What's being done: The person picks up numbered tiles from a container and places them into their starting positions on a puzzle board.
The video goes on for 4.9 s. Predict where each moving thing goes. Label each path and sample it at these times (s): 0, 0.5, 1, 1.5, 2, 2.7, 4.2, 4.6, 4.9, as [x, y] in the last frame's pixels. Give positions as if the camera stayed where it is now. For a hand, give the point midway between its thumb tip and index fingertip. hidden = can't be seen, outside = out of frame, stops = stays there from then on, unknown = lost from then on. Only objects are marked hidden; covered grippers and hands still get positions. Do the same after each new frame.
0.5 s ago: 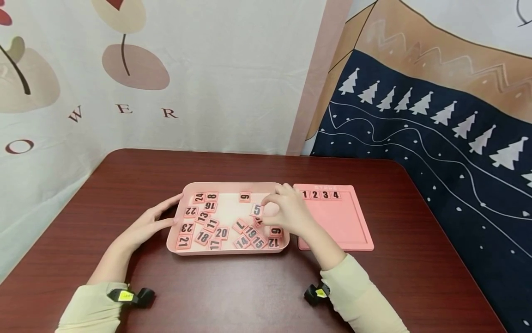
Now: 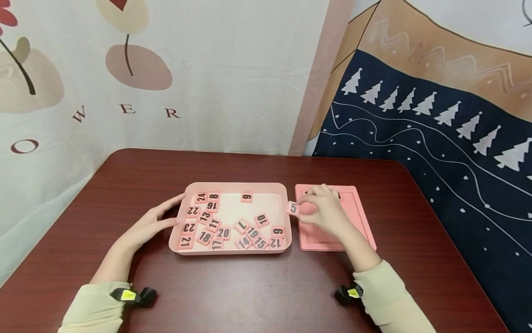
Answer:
pink number 5 tile: [293, 208] [329, 201] [345, 200] [349, 197] stops
right hand: [291, 211] [326, 205] [342, 204] [347, 200] [348, 198] [346, 196] [272, 226] [268, 231] [270, 233]

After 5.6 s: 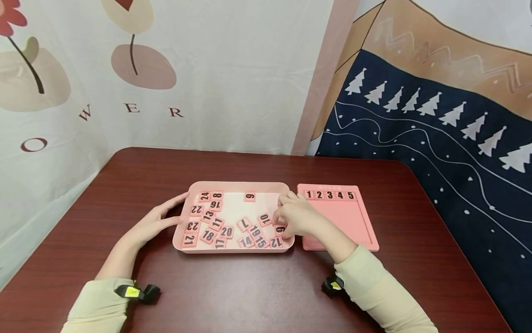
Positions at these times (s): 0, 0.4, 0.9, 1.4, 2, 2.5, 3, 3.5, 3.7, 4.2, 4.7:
pink number 6 tile: [280, 229] [278, 225] [288, 216] [312, 215] [315, 215] [316, 216] [312, 212] [310, 205] stops
right hand: [272, 232] [268, 230] [277, 220] [301, 217] [306, 219] [310, 218] [308, 213] [306, 206] [306, 205] [300, 200] [273, 208]

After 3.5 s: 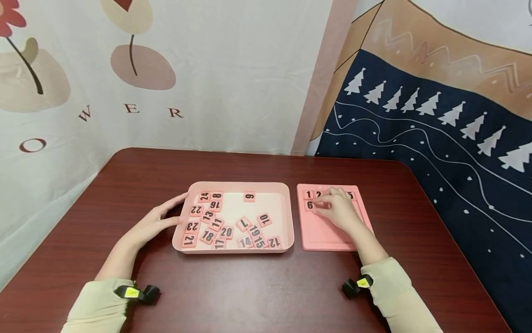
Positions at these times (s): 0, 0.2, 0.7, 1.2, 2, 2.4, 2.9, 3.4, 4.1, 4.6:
pink number 7 tile: [244, 224] [244, 224] [244, 224] [244, 224] [244, 224] [243, 223] [243, 222] [242, 221] [288, 212] [319, 214]
right hand: [305, 206] [305, 205] [300, 200] [272, 208] [236, 220] [233, 225] [234, 226] [237, 223] [282, 214] [312, 216]

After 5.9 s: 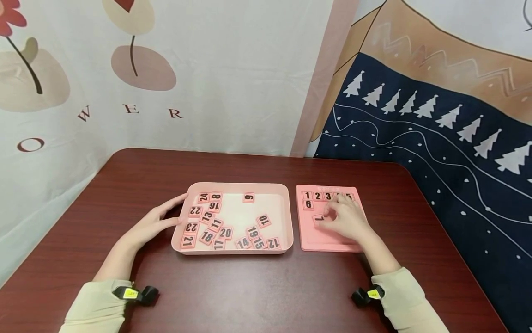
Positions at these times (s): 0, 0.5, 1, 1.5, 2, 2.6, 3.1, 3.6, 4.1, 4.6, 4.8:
pink number 7 tile: [318, 218] [321, 213] [319, 208] stops
right hand: [314, 222] [316, 217] [316, 208] [316, 206] [299, 199] [248, 201] [222, 196] [210, 198] [207, 198] [213, 202] [213, 201]

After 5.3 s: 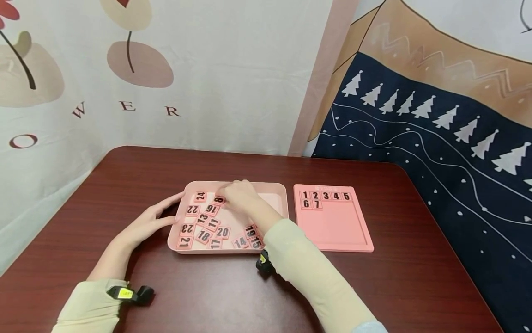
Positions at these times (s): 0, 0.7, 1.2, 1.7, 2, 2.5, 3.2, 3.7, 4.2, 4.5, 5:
pink number 8 tile: [219, 200] [221, 203] [228, 199] [241, 198] [256, 201] [286, 205] [324, 200] [330, 205] stops
right hand: [210, 202] [213, 205] [220, 200] [234, 200] [248, 203] [280, 206] [318, 203] [323, 207] [325, 208] [325, 206] [294, 200]

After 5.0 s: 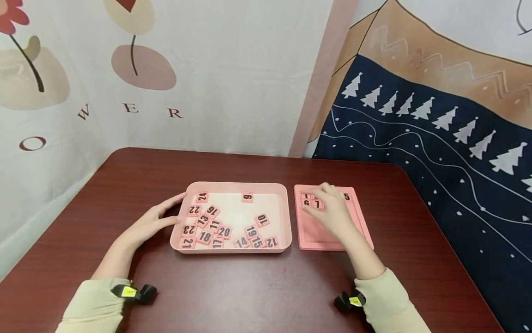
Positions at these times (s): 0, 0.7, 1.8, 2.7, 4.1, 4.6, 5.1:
pink number 9 tile: [247, 197] [247, 197] [249, 200] [251, 203] [327, 203] [340, 204] [339, 206]
right hand: [295, 200] [245, 198] [241, 201] [244, 205] [319, 203] [333, 205] [335, 208]

